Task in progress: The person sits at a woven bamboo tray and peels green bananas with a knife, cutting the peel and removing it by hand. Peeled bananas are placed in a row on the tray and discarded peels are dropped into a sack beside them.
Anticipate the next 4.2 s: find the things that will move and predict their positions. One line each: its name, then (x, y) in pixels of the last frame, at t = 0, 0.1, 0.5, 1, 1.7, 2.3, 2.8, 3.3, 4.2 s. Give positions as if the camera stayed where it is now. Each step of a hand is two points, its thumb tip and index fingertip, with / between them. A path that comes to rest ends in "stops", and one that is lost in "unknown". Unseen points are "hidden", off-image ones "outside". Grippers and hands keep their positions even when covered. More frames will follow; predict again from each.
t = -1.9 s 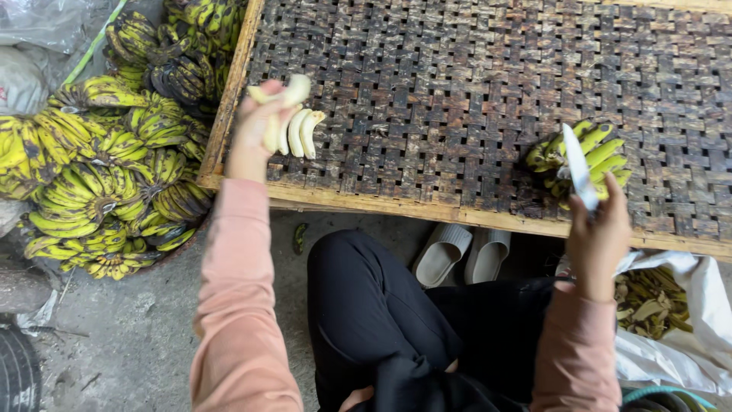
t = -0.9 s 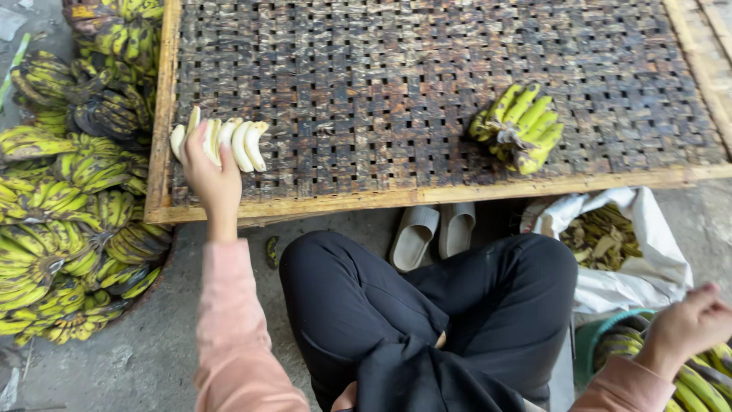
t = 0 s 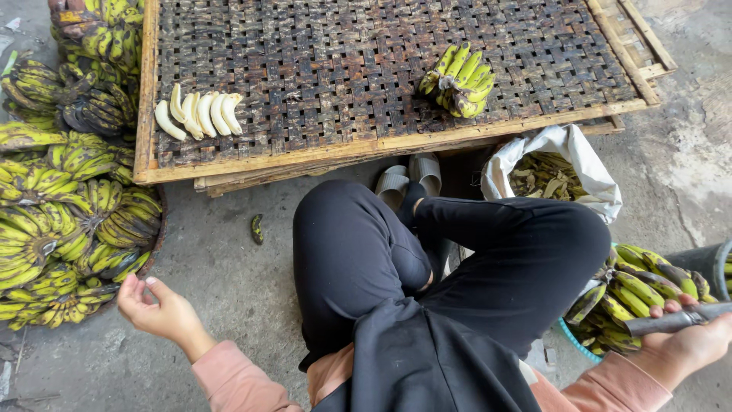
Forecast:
kitchen knife: (684, 318) (691, 323) (689, 319) (694, 322) (674, 302) (646, 299) (615, 254) (570, 232) (519, 178)
small bunch of green bananas: (459, 81) (459, 81) (459, 81) (459, 81) (459, 81) (449, 99) (455, 105) (475, 87) (475, 87)
small banana: hidden hidden hidden hidden hidden hidden (475, 142) (507, 151) (494, 137)
left hand: (151, 282)/(132, 278) (146, 286)/(127, 283) (117, 314)/(96, 313) (133, 275)/(115, 271) (205, 222)/(190, 215) (460, 151)/(469, 121) (478, 151)/(478, 137) (526, 170)/(524, 162) (518, 147)/(517, 145)
right hand: outside/(705, 297) outside/(709, 300) outside/(721, 293) outside/(712, 304) (695, 305)/(674, 295) (609, 297)/(611, 294) (584, 259)/(588, 253) (548, 231)/(595, 217) (530, 371)/(537, 374)

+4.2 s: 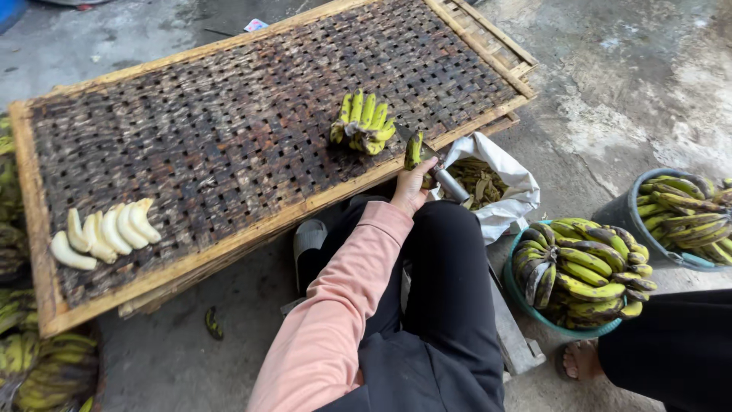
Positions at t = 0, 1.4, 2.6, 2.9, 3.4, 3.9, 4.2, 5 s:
kitchen knife: (446, 181) (418, 98) (556, 184) (521, 203) (494, 151) (518, 156) (520, 169) (505, 210)
small banana: (413, 152) (387, 80) (489, 158) (473, 178) (484, 177) (497, 170) (500, 177) (438, 127)
left hand: (435, 155)/(434, 153) (412, 79)/(407, 77) (491, 155)/(497, 156) (480, 174)/(472, 173) (484, 176)/(486, 153) (485, 171)/(498, 156) (493, 179)/(503, 164) (425, 120)/(427, 105)
right hand: (518, 349)/(525, 349) (516, 350)/(531, 347) (534, 204)/(545, 193) (519, 193)/(530, 173) (488, 182)/(513, 159) (512, 179)/(506, 174) (522, 178)/(509, 184) (518, 205)/(494, 212)

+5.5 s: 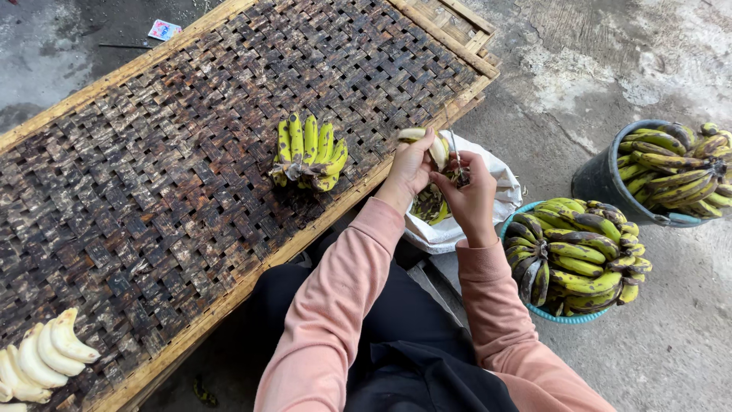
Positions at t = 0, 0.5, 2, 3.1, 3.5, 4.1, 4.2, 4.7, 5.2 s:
kitchen knife: (456, 154) (520, 118) (484, 136) (485, 110) (482, 158) (392, 167) (392, 166) (399, 163) (400, 154)
small banana: (430, 141) (439, 166) (446, 161) (436, 147) (420, 141) (385, 137) (385, 137) (395, 140) (407, 153)
left hand: (426, 129)/(430, 130) (442, 158)/(447, 158) (440, 144)/(454, 145) (408, 119)/(446, 113) (401, 110)/(419, 109) (358, 108)/(378, 97) (357, 108)/(377, 96) (369, 109)/(388, 106) (392, 122)/(408, 126)
right hand: (435, 174)/(456, 155) (489, 142)/(490, 142) (464, 156)/(464, 158) (449, 139)/(454, 138) (468, 173)/(482, 155) (413, 195)/(410, 161) (414, 193)/(411, 160) (419, 191)/(415, 159) (421, 184)/(419, 153)

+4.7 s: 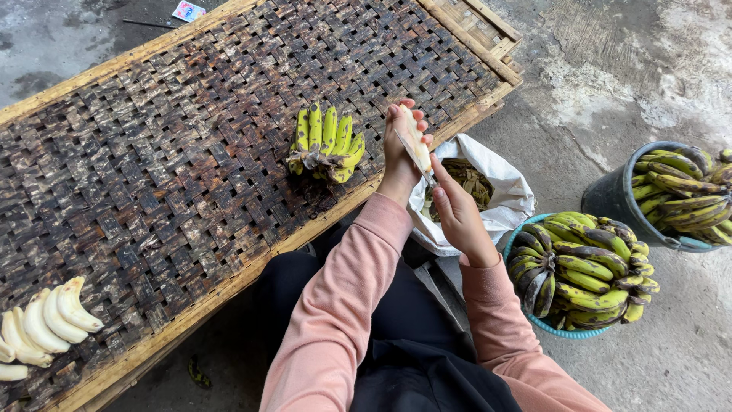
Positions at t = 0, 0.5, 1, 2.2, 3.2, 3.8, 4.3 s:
kitchen knife: (416, 160) (417, 152) (420, 129) (457, 135) (488, 158) (484, 125) (454, 135)
small bunch of green bananas: (326, 144) (326, 144) (326, 144) (326, 144) (319, 127) (321, 138) (321, 138)
small banana: (415, 137) (424, 152) (432, 154) (139, 197) (98, 278) stops
small banana: hidden hidden hidden (368, 133) (349, 117) (452, 127) (444, 150)
left hand: (389, 105)/(408, 104) (410, 121)/(426, 125) (424, 127)/(434, 126) (164, 182)/(143, 184) (365, 123)/(359, 109) (446, 126)/(457, 119) (452, 149)/(445, 136)
right hand: (434, 190)/(432, 158) (436, 184)/(436, 152) (442, 173)/(439, 142) (452, 164)/(464, 145) (482, 183)/(490, 167) (486, 158)/(509, 119) (461, 169)/(485, 130)

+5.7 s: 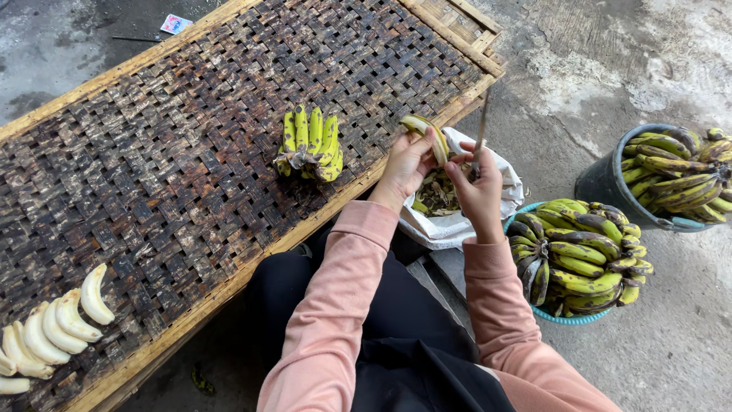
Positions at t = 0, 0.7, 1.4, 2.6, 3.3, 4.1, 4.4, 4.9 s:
kitchen knife: (480, 135) (474, 143) (494, 121) (478, 153) (403, 174) (403, 165) (405, 149) (409, 125)
small banana: (430, 135) (440, 146) (446, 151) (463, 148) (394, 143) (401, 150) (410, 154) (419, 155)
left hand: (428, 129)/(434, 129) (431, 135)/(445, 140) (433, 140)/(442, 135) (431, 153)/(429, 144) (369, 117)/(388, 107) (379, 122)/(394, 120) (393, 126)/(408, 124) (402, 125)/(427, 120)
right hand: (450, 162)/(463, 146) (466, 150)/(463, 151) (465, 145)/(460, 148) (456, 153)/(469, 142) (420, 203)/(417, 169) (420, 190)/(416, 161) (421, 177)/(417, 149) (427, 162)/(424, 136)

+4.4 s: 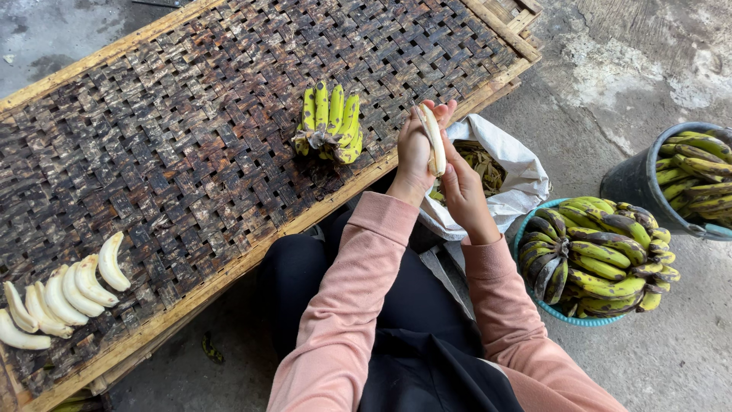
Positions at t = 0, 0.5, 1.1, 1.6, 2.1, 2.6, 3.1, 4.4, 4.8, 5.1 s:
kitchen knife: (428, 133) (434, 107) (408, 114) (392, 119) (409, 128) (450, 84) (473, 133) (497, 154) (432, 191) (422, 191)
small bunch of green bananas: (328, 124) (328, 124) (328, 124) (328, 124) (342, 119) (327, 121) stops
small banana: (433, 138) (443, 140) (287, 129) (69, 240) (99, 273) stops
small banana: hidden hidden hidden (374, 137) (388, 125) (421, 96) (423, 105) (444, 133) (444, 146) (455, 153)
left hand: (416, 107)/(433, 106) (426, 107)/(453, 102) (290, 120)/(275, 98) (84, 242)/(68, 230) (204, 169)/(171, 148) (435, 106)/(437, 105) (457, 137)/(464, 118) (421, 121)/(437, 122) (430, 125)/(460, 141) (446, 134)/(469, 146)
right hand: (443, 163)/(441, 134) (449, 148)/(449, 120) (428, 149)/(443, 146) (382, 140)/(385, 146) (384, 127)/(387, 135) (425, 123)/(434, 109) (478, 170)/(494, 130) (498, 170)/(503, 145) (453, 208)/(449, 162) (447, 207)/(439, 164)

